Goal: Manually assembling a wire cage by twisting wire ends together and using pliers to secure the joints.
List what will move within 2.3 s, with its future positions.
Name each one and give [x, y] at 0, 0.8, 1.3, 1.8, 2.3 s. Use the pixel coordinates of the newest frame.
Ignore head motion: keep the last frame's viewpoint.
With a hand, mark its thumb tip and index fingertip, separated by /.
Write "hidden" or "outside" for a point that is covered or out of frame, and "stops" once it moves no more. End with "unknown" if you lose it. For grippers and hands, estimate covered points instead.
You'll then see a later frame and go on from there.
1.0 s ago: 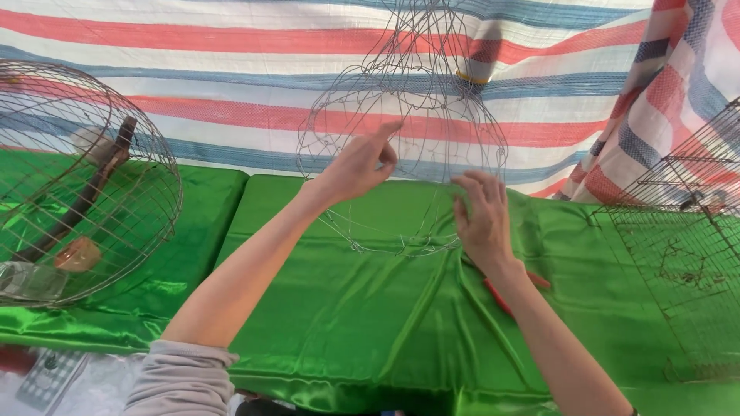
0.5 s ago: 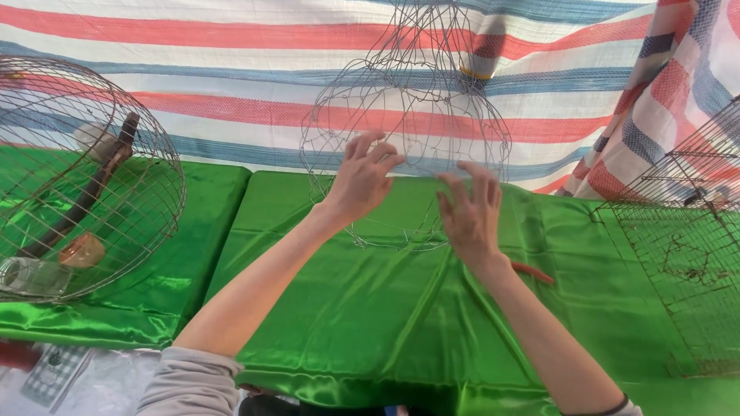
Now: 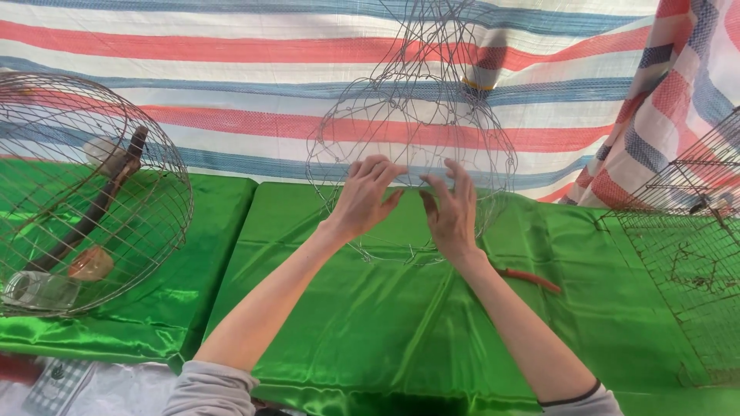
left hand: [396, 191]/[407, 172] [378, 199]/[384, 186] [367, 163]/[364, 157] [373, 153]/[379, 159] [371, 150]/[384, 155]
right hand: [423, 188]/[424, 177] [395, 180]/[400, 150] [393, 162]/[386, 144] [415, 176]/[407, 152] [427, 186]/[401, 167]

